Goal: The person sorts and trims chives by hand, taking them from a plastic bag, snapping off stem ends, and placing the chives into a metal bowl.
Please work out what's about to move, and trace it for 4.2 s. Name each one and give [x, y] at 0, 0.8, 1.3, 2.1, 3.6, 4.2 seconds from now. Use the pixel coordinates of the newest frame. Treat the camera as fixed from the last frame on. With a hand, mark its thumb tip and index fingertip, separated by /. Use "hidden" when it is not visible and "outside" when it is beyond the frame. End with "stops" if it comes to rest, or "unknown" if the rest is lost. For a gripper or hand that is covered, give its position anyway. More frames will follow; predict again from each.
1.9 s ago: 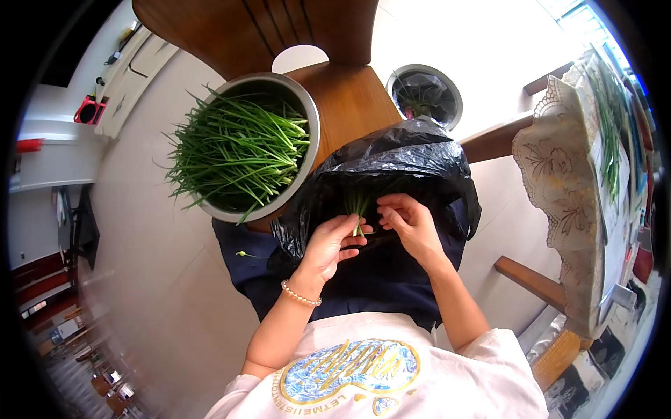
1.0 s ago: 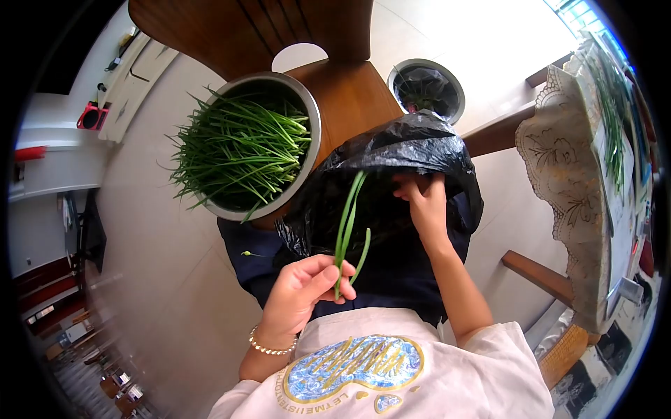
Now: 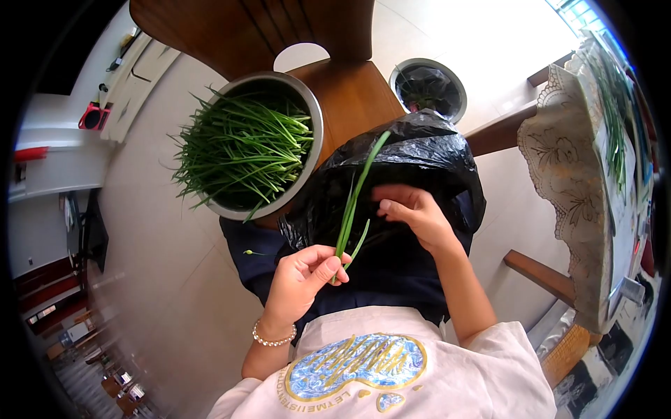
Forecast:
small bunch of chives: [350, 213] [336, 247] [116, 217] hidden hidden hidden
small bunch of chives: hidden hidden hidden hidden [375, 213] [369, 250]
left hand: [338, 260]/[347, 258] [263, 310]/[263, 304] [139, 248]/[145, 228] [298, 202]/[301, 197] [367, 214]/[363, 200] [366, 256]/[376, 257]
right hand: [392, 198]/[388, 185] [397, 182]/[385, 194] [398, 188]/[388, 192] [433, 162]/[436, 147] [383, 219]/[386, 210] [369, 218]/[367, 207]

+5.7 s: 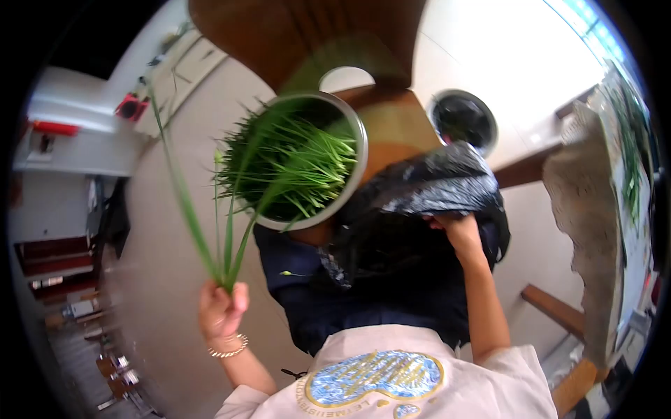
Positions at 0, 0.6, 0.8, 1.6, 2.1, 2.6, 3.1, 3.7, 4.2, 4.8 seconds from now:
black plastic bag: [421, 204] [403, 210] [403, 208] [404, 209] [404, 209] [420, 203] [444, 204] [434, 201] stops
small bunch of chives: [218, 220] [252, 189] [252, 187] [233, 178] [265, 160] hidden hidden hidden hidden hidden
left hand: [218, 293]/[234, 282] [253, 254]/[264, 242] [256, 253]/[267, 243] [242, 234]/[246, 218] [282, 192]/[284, 182] [377, 258]/[368, 240] [388, 232]/[364, 195] [414, 268]/[410, 255] [383, 224]/[371, 211] [383, 220]/[377, 212]
right hand: [436, 209]/[432, 203] [432, 217]/[429, 214] [431, 217]/[428, 213] [431, 218]/[428, 213] [430, 218]/[428, 213] [449, 203]/[445, 200] [460, 190]/[463, 181] [423, 242]/[429, 229] [405, 247]/[406, 241] [415, 230]/[412, 224]

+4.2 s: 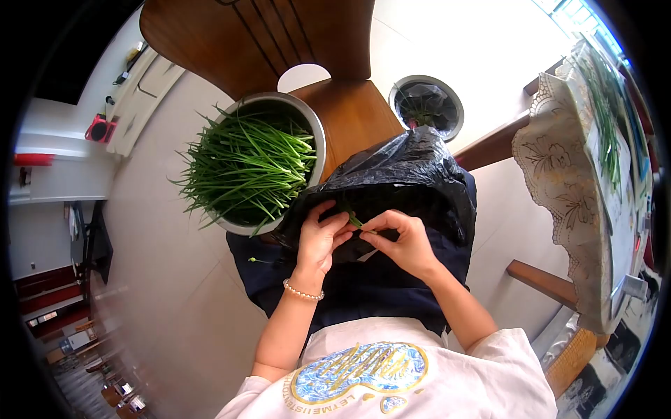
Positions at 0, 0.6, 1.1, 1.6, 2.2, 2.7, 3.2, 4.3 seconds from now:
black plastic bag: [386, 184] [386, 184] [386, 184] [387, 189] [376, 195] [383, 193] [395, 188] hidden
small bunch of chives: [352, 217] [353, 224] [371, 254] [304, 264] hidden hidden hidden hidden
left hand: [346, 215]/[334, 203] [345, 210]/[339, 204] [374, 262]/[364, 231] [253, 325]/[250, 288] [252, 205]/[245, 188] [344, 232]/[327, 205] [341, 191]/[320, 167] [381, 270]/[378, 250]
right hand: [370, 236]/[370, 229] [378, 217]/[376, 212] [366, 224]/[363, 215] [412, 178]/[410, 172] [397, 204]/[390, 199] [406, 255]/[403, 242] [409, 194]/[407, 179] unknown

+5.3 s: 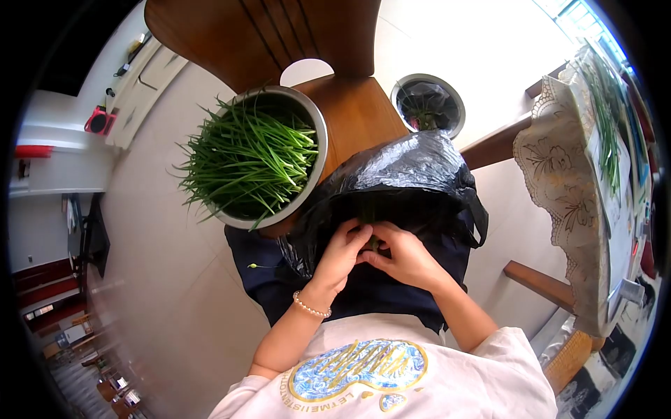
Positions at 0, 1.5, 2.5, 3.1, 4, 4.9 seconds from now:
small bunch of chives: [371, 236] [347, 271] [361, 239] [352, 233] [348, 232] [342, 228]
left hand: [369, 228]/[370, 221] [323, 306]/[331, 296] [360, 267]/[367, 265] [353, 250]/[361, 251] [355, 245]/[363, 256] [350, 237]/[353, 249]
right hand: [372, 254]/[367, 231] [402, 189]/[392, 189] [358, 238]/[357, 244] [368, 230]/[368, 236] [370, 231]/[364, 240] [390, 213]/[378, 222]

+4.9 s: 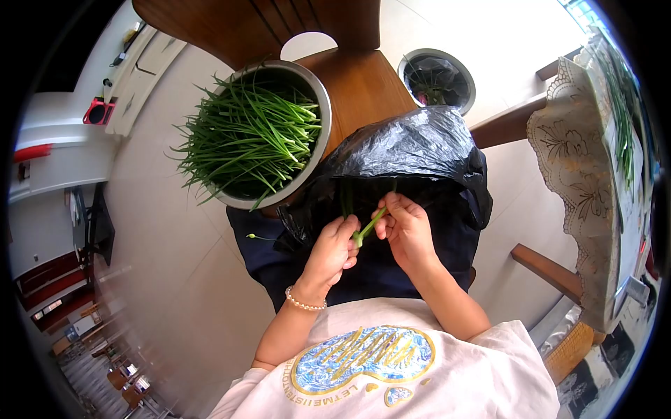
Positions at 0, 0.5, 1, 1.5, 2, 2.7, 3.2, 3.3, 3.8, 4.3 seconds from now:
small bunch of chives: [347, 207] [362, 225] [129, 172] hidden hidden hidden hidden hidden hidden hidden
single chive flower stalk: [375, 220] [411, 193] [401, 200] [385, 220] [356, 238] [304, 261] [169, 157] [186, 162] [214, 174] [216, 198]
left hand: [356, 217]/[359, 230] [360, 247]/[362, 266] [172, 244]/[203, 246] [348, 219]/[339, 209] [319, 290]/[324, 302] [215, 333]/[223, 328] [234, 216]/[263, 206] [246, 218]/[273, 210] [208, 213]/[232, 194] [244, 202]/[261, 189]
right hand: [399, 192]/[386, 201] [423, 172]/[411, 177] [412, 176]/[400, 183] [388, 198]/[381, 211] [393, 185]/[384, 194] [398, 201]/[390, 201] [291, 247]/[286, 240] [287, 236]/[286, 235] [314, 234]/[321, 232] [320, 262]/[323, 258]

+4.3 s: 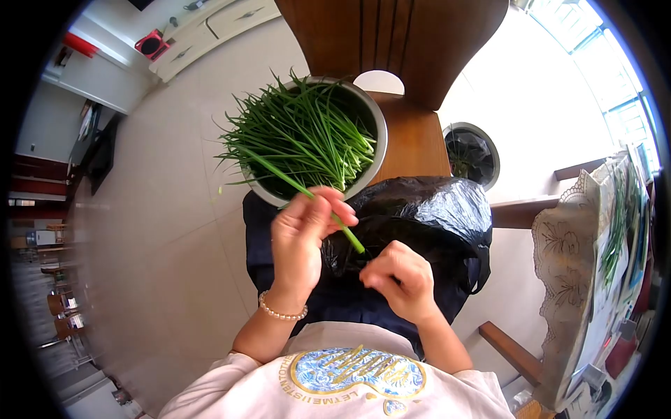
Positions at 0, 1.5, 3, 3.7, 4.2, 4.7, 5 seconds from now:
black plastic bag: [417, 222] [417, 222] [441, 214] [428, 218] [437, 215] stops
single chive flower stalk: [296, 185] [425, 220] hidden hidden hidden hidden hidden
small bunch of chives: hidden hidden hidden hidden [439, 225] [412, 256] [416, 255]
left hand: [325, 201]/[340, 197] [427, 284]/[427, 277] [414, 209]/[390, 157] [410, 246]/[404, 227] [423, 231]/[425, 227] [406, 235]/[416, 244] [406, 238]/[414, 240]
right hand: [364, 277]/[369, 274] [445, 257]/[441, 255] [483, 205]/[483, 200] [464, 209]/[468, 196] [458, 228]/[457, 221] [419, 272]/[421, 245] [418, 243]/[426, 225]

